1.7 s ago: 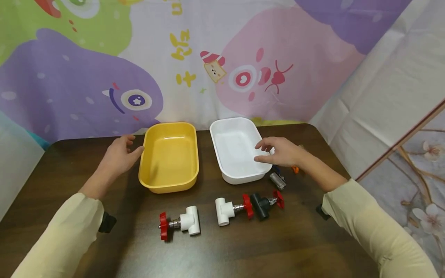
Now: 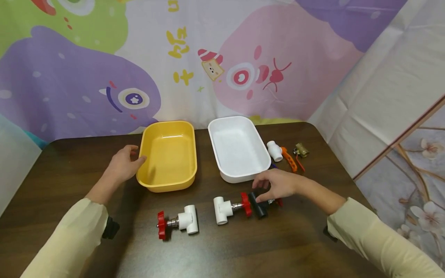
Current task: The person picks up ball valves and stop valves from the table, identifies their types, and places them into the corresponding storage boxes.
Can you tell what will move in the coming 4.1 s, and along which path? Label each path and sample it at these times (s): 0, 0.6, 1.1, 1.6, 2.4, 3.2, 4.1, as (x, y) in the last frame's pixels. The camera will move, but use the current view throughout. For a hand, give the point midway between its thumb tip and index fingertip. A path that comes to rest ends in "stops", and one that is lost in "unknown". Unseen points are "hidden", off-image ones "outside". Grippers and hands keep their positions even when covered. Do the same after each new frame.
black stop valve with red handwheel: (262, 203) (262, 202) (263, 202) (263, 202) (261, 190) (247, 179) (231, 169)
right hand: (252, 192) (251, 200) (252, 202) (251, 200) (248, 189) (237, 177) (222, 168)

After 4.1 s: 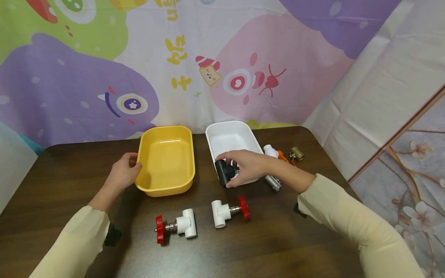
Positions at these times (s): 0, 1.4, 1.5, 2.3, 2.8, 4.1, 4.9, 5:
black stop valve with red handwheel: (229, 171) (202, 165) (200, 165) (188, 163) (182, 164) (172, 169) stops
right hand: (220, 171) (194, 164) (193, 164) (180, 163) (175, 162) (165, 167) stops

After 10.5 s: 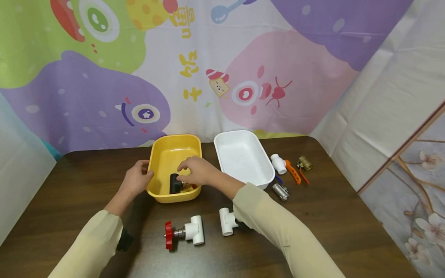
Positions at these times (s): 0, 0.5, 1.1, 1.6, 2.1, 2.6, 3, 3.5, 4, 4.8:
left hand: (152, 164) (152, 165) (152, 164) (152, 164) (152, 165) (149, 163) (153, 164) (168, 169) (182, 184) (194, 212)
right hand: (178, 173) (189, 166) (197, 162) stops

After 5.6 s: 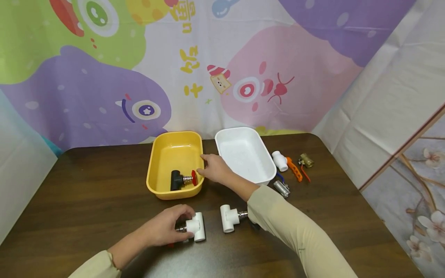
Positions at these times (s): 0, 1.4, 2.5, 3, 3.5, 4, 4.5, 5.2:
white stop valve with red handwheel: (188, 227) (189, 227) (179, 191) (175, 175) (175, 167) (175, 161) (174, 158) (174, 157)
left hand: (193, 222) (192, 223) (182, 191) (179, 175) (179, 167) (179, 161) (177, 159) (176, 157)

